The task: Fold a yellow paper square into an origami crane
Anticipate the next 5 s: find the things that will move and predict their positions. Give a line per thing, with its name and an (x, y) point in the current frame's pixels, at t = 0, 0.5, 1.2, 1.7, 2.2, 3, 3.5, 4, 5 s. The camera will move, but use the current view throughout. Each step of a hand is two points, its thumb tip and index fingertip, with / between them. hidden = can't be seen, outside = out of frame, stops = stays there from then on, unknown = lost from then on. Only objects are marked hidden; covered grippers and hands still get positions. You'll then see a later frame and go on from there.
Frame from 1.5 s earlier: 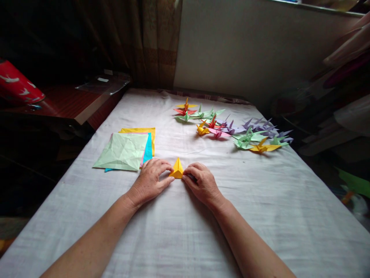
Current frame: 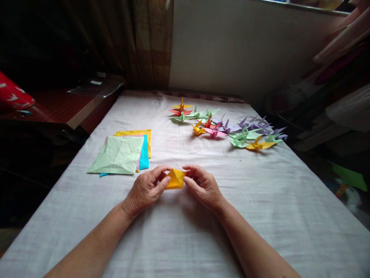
left hand: (168, 178)/(172, 171) (173, 190)/(175, 167) (168, 177)/(169, 167) (167, 171)/(165, 165) (169, 180)/(174, 175) (172, 182)/(176, 173) (168, 179)/(173, 172) (167, 180)/(169, 174) (166, 179)/(169, 178)
right hand: (184, 179)/(182, 170) (183, 181)/(183, 182) (185, 180)/(186, 181) (181, 187)/(180, 165) (190, 183)/(186, 167) (193, 177)/(186, 174) (192, 170)/(188, 164) (185, 179)/(184, 179) (186, 180)/(179, 179)

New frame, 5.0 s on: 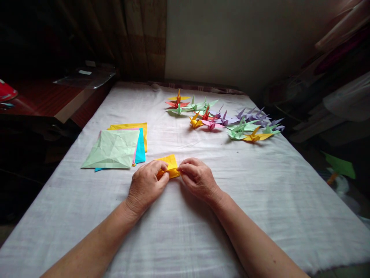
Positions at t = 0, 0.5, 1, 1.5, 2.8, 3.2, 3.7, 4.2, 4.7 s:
folded yellow origami paper: (169, 166) (166, 167) (163, 167) (164, 168) (162, 167) (160, 166) (161, 168) stops
left hand: (163, 173)/(166, 171) (158, 164)/(157, 159) (156, 162)/(156, 152) (156, 162)/(155, 152) unknown
right hand: (183, 173)/(176, 172) (180, 174)/(175, 174) (178, 177)/(168, 178) (165, 158)/(165, 155) (166, 157)/(167, 158) (166, 153)/(166, 160) (163, 159)/(163, 158) (167, 155)/(165, 155) (168, 154)/(166, 155)

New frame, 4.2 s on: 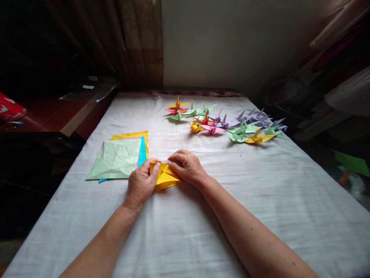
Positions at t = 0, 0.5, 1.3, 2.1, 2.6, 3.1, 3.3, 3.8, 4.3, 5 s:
left hand: (158, 164)/(159, 164) (159, 165)/(160, 164) (155, 166)/(158, 162) (162, 172)/(161, 165) (157, 171)/(160, 171) (159, 162)/(163, 164) (160, 161)/(161, 164) (162, 167)/(163, 168) (160, 167)/(162, 170) (168, 192)/(167, 172)
right hand: (169, 163)/(167, 162) (171, 161)/(169, 162) (167, 170)/(162, 170) (171, 168)/(168, 156) (168, 167)/(167, 170) (169, 165)/(167, 166) (168, 165)/(165, 166) (170, 166)/(167, 165) (169, 162)/(168, 160) (167, 157)/(167, 159)

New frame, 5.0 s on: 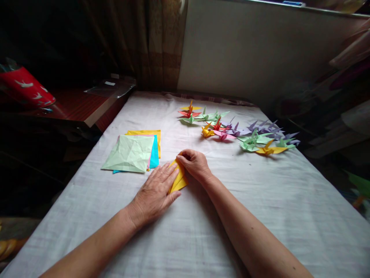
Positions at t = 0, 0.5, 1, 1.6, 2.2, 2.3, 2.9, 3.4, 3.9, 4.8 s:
folded yellow origami paper: (177, 178) (177, 175) (178, 175) (178, 173) (176, 174) (176, 174) (173, 177) (173, 178) (172, 171) (180, 177)
left hand: (177, 190)/(178, 171) (179, 207)/(181, 181) (180, 204)/(182, 180) (178, 200)/(181, 182) (175, 193)/(179, 179) (175, 192)/(178, 178) (174, 190)/(176, 176) (172, 190)/(176, 174) (163, 176)/(168, 171) (168, 181)/(168, 166)
right hand: (177, 157)/(177, 159) (179, 156)/(180, 151) (176, 157)/(181, 148) (180, 151)/(184, 145) (184, 178)/(180, 175) (184, 179)/(179, 176) (182, 181)/(178, 177) (185, 181)/(181, 171) (186, 178)/(185, 164) (192, 171)/(196, 153)

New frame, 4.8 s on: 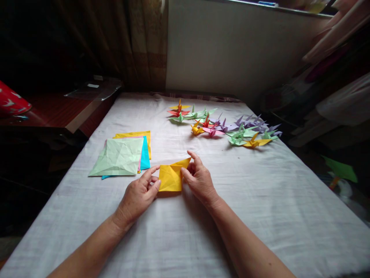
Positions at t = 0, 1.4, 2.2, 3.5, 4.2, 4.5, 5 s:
left hand: (159, 181)/(159, 167) (164, 187)/(169, 180) (162, 185)/(166, 173) (164, 171)/(165, 174) (167, 167)/(166, 174) stops
right hand: (183, 169)/(186, 151) (179, 189)/(172, 183) (180, 181)/(177, 183) (178, 175)/(177, 175) (181, 171)/(177, 176) (179, 172)/(175, 175) (173, 174)/(173, 178)

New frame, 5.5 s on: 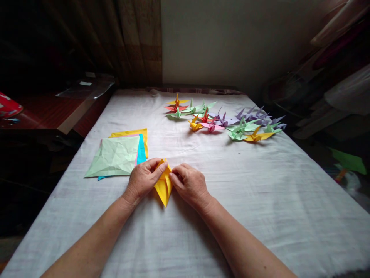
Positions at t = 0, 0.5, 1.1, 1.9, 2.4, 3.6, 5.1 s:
folded yellow origami paper: (164, 183) (164, 178) (166, 173) (167, 174) (168, 173) (169, 168) (174, 178)
left hand: (166, 165)/(165, 170) (158, 158)/(159, 159) (162, 167)/(163, 170) (163, 170)/(164, 170) (162, 172)/(163, 162) (169, 195)/(176, 177) (177, 202)/(177, 180)
right hand: (172, 175)/(172, 178) (173, 174)/(173, 177) (175, 170)/(174, 173) (173, 171)/(174, 165) (171, 154)/(171, 156) (175, 157)/(168, 154) (177, 197)/(176, 175)

